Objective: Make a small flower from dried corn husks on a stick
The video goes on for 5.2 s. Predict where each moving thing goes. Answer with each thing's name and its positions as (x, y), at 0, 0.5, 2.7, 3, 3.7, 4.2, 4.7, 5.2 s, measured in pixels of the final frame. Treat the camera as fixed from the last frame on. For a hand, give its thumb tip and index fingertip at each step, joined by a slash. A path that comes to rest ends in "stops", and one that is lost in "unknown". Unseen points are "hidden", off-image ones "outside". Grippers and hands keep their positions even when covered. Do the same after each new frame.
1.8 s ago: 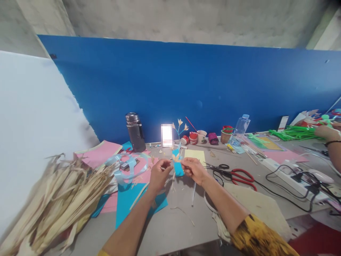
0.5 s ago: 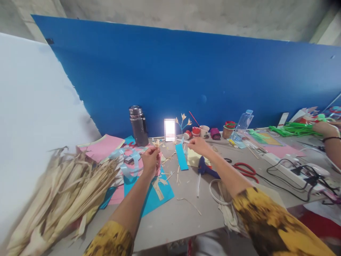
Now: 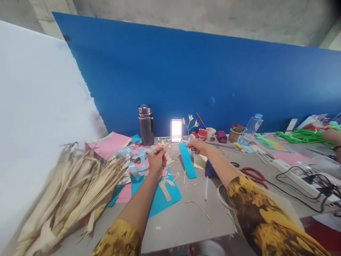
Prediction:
narrow blue paper strip: (187, 161) (187, 179) stops
small corn husk flower: (162, 145) (163, 145) (164, 143) (165, 142) (163, 132) (166, 133) (168, 136) (162, 134)
wooden stick with pale blue ribbon: (191, 142) (188, 155) stops
left hand: (166, 149)/(163, 151) (167, 149)/(165, 150) (165, 148)/(165, 147) (165, 148)/(166, 147) (169, 146)/(165, 149) (171, 147)/(168, 150) (174, 148)/(171, 152) (177, 149)/(174, 151)
right hand: (186, 146)/(188, 149) (184, 147)/(185, 147) (192, 166)/(191, 171) (192, 166)/(191, 171) (192, 167)/(191, 171) (191, 167)/(191, 171) (191, 166)/(190, 171) (191, 166)/(187, 157)

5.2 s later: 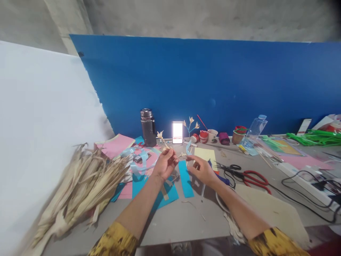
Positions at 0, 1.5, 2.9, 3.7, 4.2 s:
small corn husk flower: (160, 136) (188, 156) (170, 141) (172, 151) (172, 152)
left hand: (174, 150)/(172, 153) (188, 160)/(184, 161) (173, 148)/(169, 148) (172, 154)/(171, 155) (168, 147)/(167, 149)
right hand: (189, 167)/(186, 158) (187, 169)/(188, 171) (195, 162)/(195, 164) (195, 166)/(193, 168) (194, 166)/(193, 168)

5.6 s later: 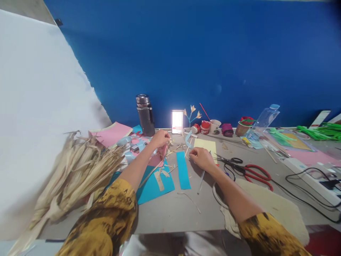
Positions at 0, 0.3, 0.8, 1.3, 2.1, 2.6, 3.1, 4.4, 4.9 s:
small corn husk flower: (170, 141) (170, 139) (170, 136) (180, 139) (186, 143) (177, 133) (174, 133) (172, 132) (171, 135)
left hand: (169, 140)/(170, 140) (170, 140)/(172, 139) (169, 136)/(167, 134) (179, 140)/(175, 138) (188, 144)/(184, 144) (180, 138)/(176, 138) (179, 137)/(175, 137) (176, 135)/(173, 137) (174, 138)/(172, 141)
right hand: (193, 156)/(191, 158) (193, 155)/(191, 157) (189, 154)/(188, 155) (186, 153)/(186, 154) (188, 151)/(187, 152) (189, 151)/(188, 152) (182, 142)/(182, 143) (188, 146)/(186, 147) (189, 153)/(187, 154)

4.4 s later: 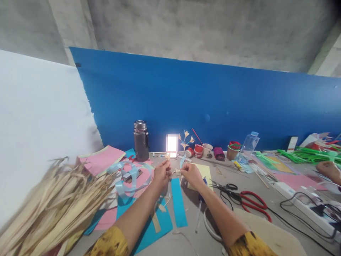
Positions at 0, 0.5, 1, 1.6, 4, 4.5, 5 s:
narrow blue paper strip: (178, 203) (178, 203) (178, 203) (181, 202) (179, 244) stops
bunch of thin corn husk scraps: (163, 207) (163, 207) (163, 207) (163, 207) (182, 174) (175, 187) (171, 191)
long thin corn husk strip: (148, 210) (148, 210) (148, 210) (148, 210) (148, 210) (158, 194) (166, 190)
left hand: (172, 161)/(169, 162) (170, 163)/(167, 166) (169, 160)/(168, 162) (148, 246)/(152, 244) (186, 176)/(188, 180) (144, 204)/(142, 207) (165, 194)/(162, 195)
right hand: (184, 172)/(182, 173) (186, 179)/(184, 180) (185, 178)/(184, 178) (177, 194)/(178, 185) unknown

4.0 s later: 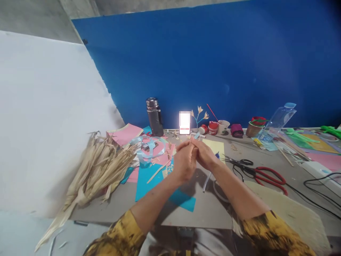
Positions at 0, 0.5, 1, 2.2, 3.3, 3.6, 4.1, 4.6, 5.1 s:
wide flat corn husk strip: (165, 173) (165, 173) (168, 178) (174, 155) (176, 160) (190, 165) (197, 172) (186, 165) (185, 162)
bunch of thin corn husk scraps: (191, 146) (185, 157) (181, 160) (184, 159) (190, 152) (194, 146) (209, 137) (220, 154) (194, 153)
long thin corn husk strip: (156, 174) (169, 162) (176, 158) (182, 170) (196, 177) (196, 178) (192, 186) (176, 182) (171, 175)
left hand: (194, 147)/(196, 152) (159, 169)/(158, 171) (175, 162)/(173, 162) (165, 155)/(170, 148) (174, 148)/(173, 152) (185, 158)/(182, 160) (194, 163)/(190, 166) (182, 157)/(181, 158) (183, 156)/(182, 158)

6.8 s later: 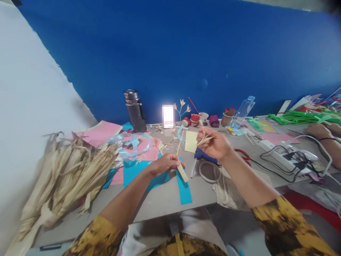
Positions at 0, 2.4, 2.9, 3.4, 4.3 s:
wide flat corn husk strip: (182, 172) (179, 154) (171, 143) stops
long thin corn husk strip: (161, 151) hidden (167, 158) stops
left hand: (181, 165)/(180, 166) (174, 148)/(172, 149) (165, 142)/(163, 143) (166, 143)/(164, 145) (171, 145)/(167, 150)

